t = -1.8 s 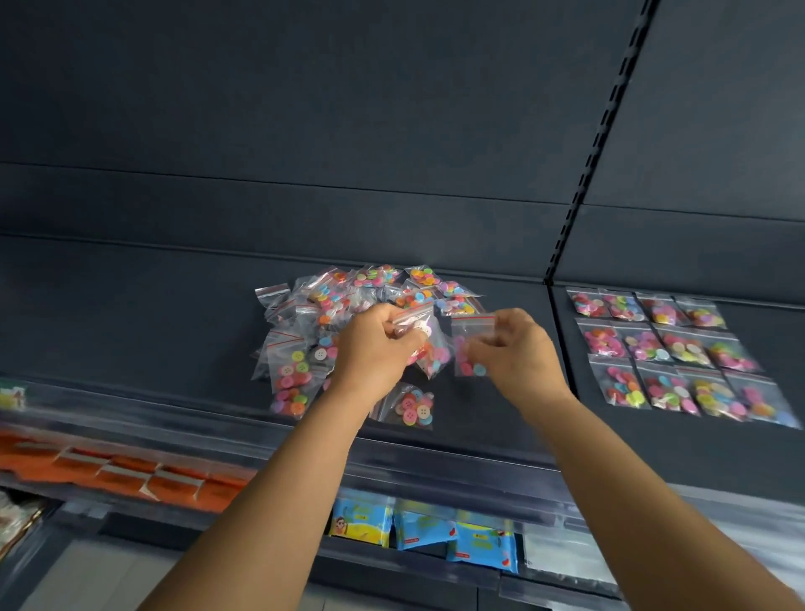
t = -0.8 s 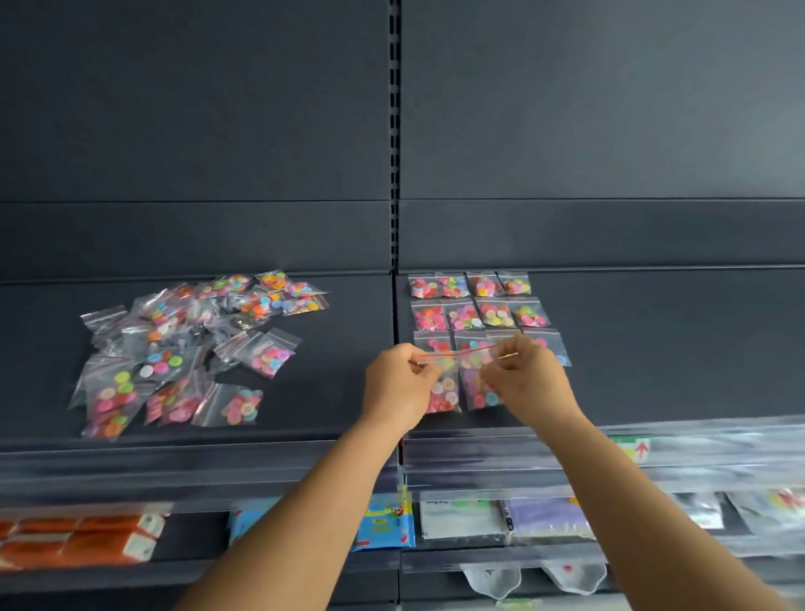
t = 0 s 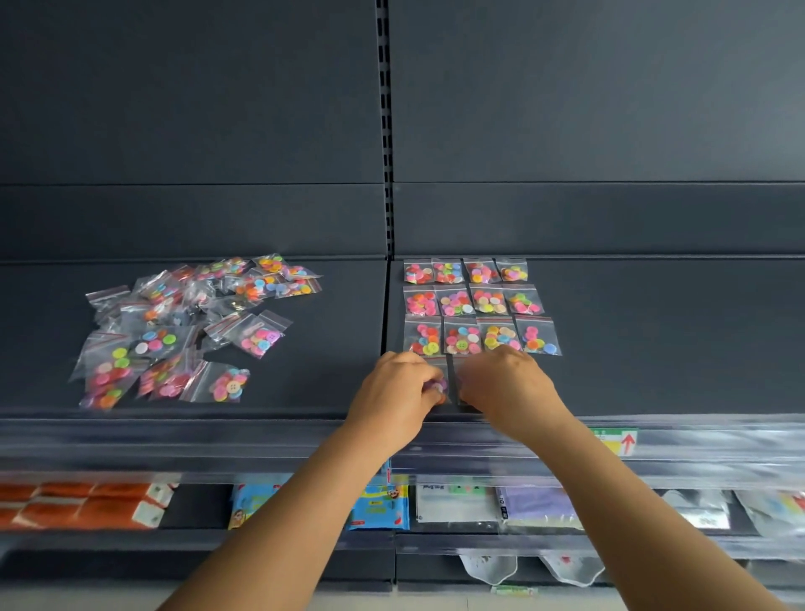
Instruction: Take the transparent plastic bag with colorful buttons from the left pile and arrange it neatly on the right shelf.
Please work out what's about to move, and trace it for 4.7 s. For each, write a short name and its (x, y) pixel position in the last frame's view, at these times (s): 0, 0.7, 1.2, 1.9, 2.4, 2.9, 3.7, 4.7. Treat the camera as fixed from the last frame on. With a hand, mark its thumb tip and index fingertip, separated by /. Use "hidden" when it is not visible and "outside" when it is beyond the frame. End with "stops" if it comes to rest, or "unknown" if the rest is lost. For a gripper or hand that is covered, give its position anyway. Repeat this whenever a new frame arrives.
clear bag of colorful buttons: (260, 336) (260, 336) (260, 336) (207, 326) (196, 324) (336, 311) (531, 366) (522, 383)
clear bag of colorful buttons: (219, 383) (219, 383) (219, 383) (219, 383) (228, 348) (357, 306) (575, 361) (554, 380)
left hand: (441, 379)/(442, 371) (320, 360)/(309, 313) (239, 334)/(229, 302) (188, 317)/(185, 321) (175, 315)/(176, 300) (327, 297)/(334, 306) (525, 350)/(522, 354) (533, 382)/(528, 363)
right hand: (465, 383)/(460, 378) (326, 359)/(329, 306) (252, 347)/(250, 335) (225, 346)/(241, 325) (225, 362)/(242, 358) (346, 304)/(361, 313) (574, 350)/(582, 356) (552, 381)/(541, 383)

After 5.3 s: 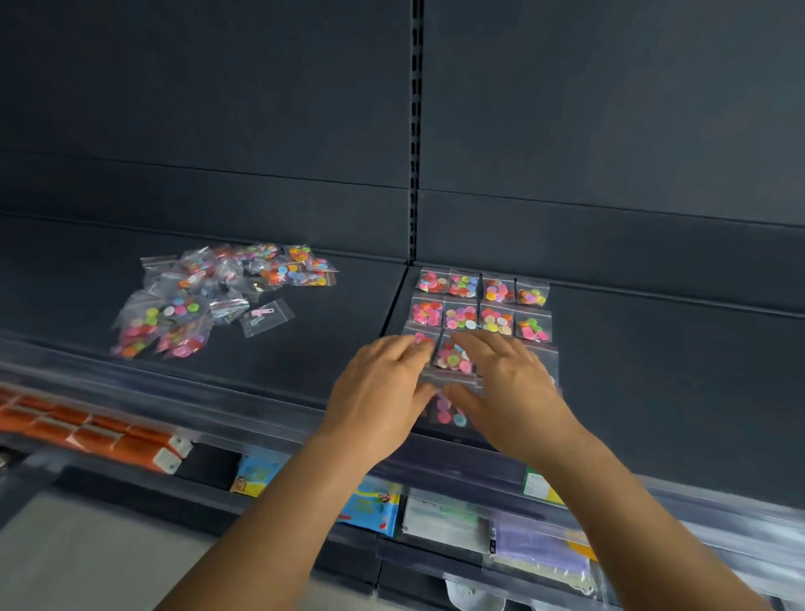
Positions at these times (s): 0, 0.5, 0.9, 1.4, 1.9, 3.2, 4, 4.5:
clear bag of colorful buttons: (141, 322) (141, 322) (141, 322) (148, 320) (150, 288) (554, 287) (581, 307) (567, 296)
clear bag of colorful buttons: (181, 307) (181, 307) (181, 307) (185, 311) (181, 278) (588, 292) (610, 309) (599, 301)
left hand: (437, 377)/(435, 326) (246, 331)/(244, 288) (163, 323)/(163, 293) (146, 324)/(146, 290) (147, 287)/(141, 272) (558, 274)/(554, 290) (579, 301)/(587, 289) (571, 306)/(578, 302)
right hand: (441, 381)/(450, 323) (244, 331)/(265, 285) (178, 318)/(194, 288) (196, 312)/(206, 286) (204, 262)/(182, 263) (597, 284)/(596, 293) (617, 308)/(611, 293) (601, 307)/(588, 310)

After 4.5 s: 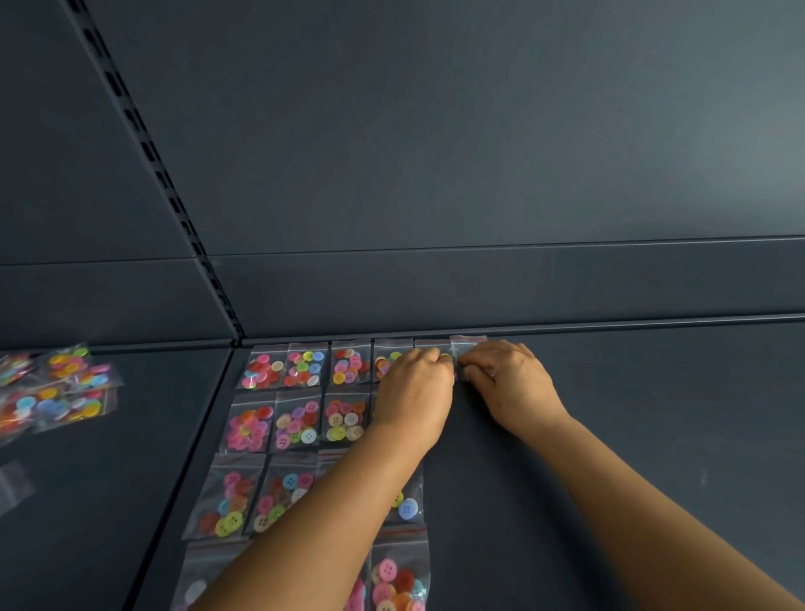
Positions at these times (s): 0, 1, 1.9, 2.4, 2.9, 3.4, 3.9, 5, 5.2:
clear bag of colorful buttons: (82, 406) (82, 406) (112, 402) (128, 401) (117, 409) (96, 366) (254, 355) (452, 410) (443, 403)
clear bag of colorful buttons: (97, 377) (97, 377) (97, 377) (138, 418) (130, 429) (119, 385) (284, 367) (500, 416) (492, 420)
left hand: (437, 371)/(446, 361) (275, 401)/(254, 338) (52, 430)/(75, 395) (99, 404)/(133, 359) (88, 414)/(113, 387) (93, 377)/(104, 387) (273, 364)/(269, 367) (453, 400)/(456, 370) (456, 420)/(457, 404)
right hand: (470, 366)/(458, 369) (276, 412)/(289, 339) (78, 416)/(75, 381) (103, 421)/(146, 403) (135, 421)/(141, 419) (141, 371)/(116, 368) (281, 362)/(284, 375) (490, 403)/(483, 385) (488, 414)/(476, 411)

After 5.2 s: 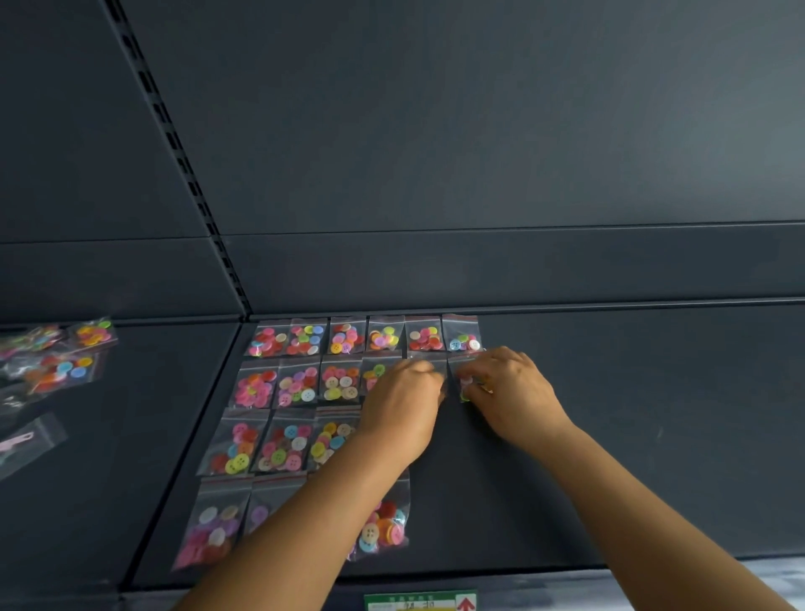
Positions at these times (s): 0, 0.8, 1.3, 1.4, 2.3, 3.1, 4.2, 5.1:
clear bag of colorful buttons: (470, 380) (451, 380) stops
clear bag of colorful buttons: (44, 374) (44, 374) (44, 374) (44, 374) (61, 369) (80, 365) (328, 375) (443, 441)
clear bag of colorful buttons: (76, 368) (76, 368) (76, 368) (76, 368) (106, 369) (112, 352) (366, 371) (480, 441)
left hand: (440, 383)/(442, 371) (398, 377)/(386, 332) (158, 398)/(141, 345) (110, 400)/(95, 347) (59, 377)/(87, 366) (92, 372)/(89, 373) (348, 357)/(351, 377) (447, 428)/(450, 398)
right hand: (469, 379)/(459, 377) (397, 375)/(399, 332) (177, 402)/(191, 339) (129, 401)/(151, 340) (103, 369)/(118, 367) (111, 364)/(117, 353) (377, 350)/(369, 363) (475, 417)/(477, 383)

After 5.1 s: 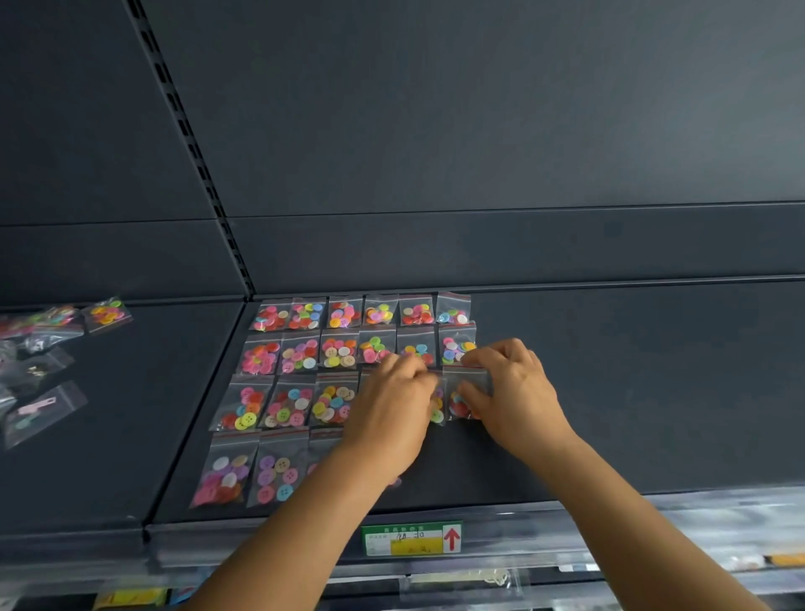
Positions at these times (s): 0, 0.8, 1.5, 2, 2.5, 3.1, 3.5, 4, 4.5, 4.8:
clear bag of colorful buttons: (45, 320) (45, 320) (45, 320) (45, 320) (62, 320) (45, 309) (75, 294) (262, 343) (426, 424) (436, 442)
clear bag of colorful buttons: (107, 314) (107, 314) (107, 314) (107, 314) (96, 323) (90, 312) (125, 292) (298, 331) (467, 404) (478, 437)
left hand: (436, 389)/(439, 364) (428, 393)/(424, 351) (171, 357)/(153, 305) (26, 332)/(24, 296) (16, 329)/(42, 321) (22, 311)/(21, 302) (58, 306)/(48, 308) (238, 329)/(250, 325) (420, 404)/(419, 402) (435, 420)/(428, 398)
right hand: (462, 379)/(464, 350) (432, 388)/(433, 354) (167, 358)/(188, 298) (41, 340)/(58, 301) (80, 323)/(92, 327) (78, 314)/(74, 314) (95, 293)/(82, 291) (288, 307)/(270, 314) (469, 379)/(462, 387) (483, 410)/(484, 402)

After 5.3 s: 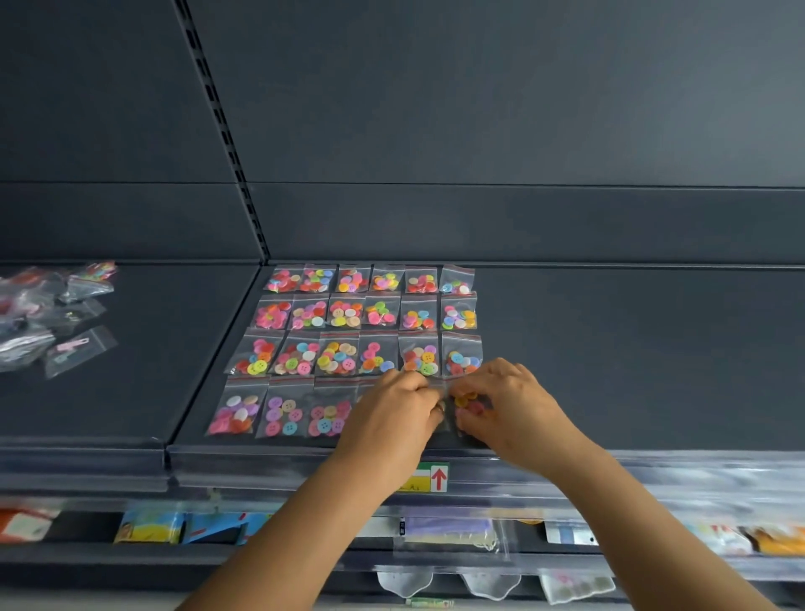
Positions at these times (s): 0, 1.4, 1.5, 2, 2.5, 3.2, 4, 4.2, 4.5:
clear bag of colorful buttons: outside outside outside outside outside outside (166, 248) (265, 251) (368, 263)
clear bag of colorful buttons: outside outside outside outside outside (1, 264) (220, 257) (308, 249) (398, 251)
left hand: (445, 399)/(446, 385) (52, 347)/(42, 297) (15, 344)/(6, 298) outside outside outside (188, 268)/(190, 257) (283, 262)/(284, 253) (384, 258)/(385, 253)
right hand: (457, 407)/(443, 386) (62, 343)/(85, 289) (32, 337)/(51, 288) outside/(3, 273) outside/(0, 286) (14, 265)/outside (219, 254)/(226, 238) (316, 244)/(299, 238) (404, 255)/(397, 252)

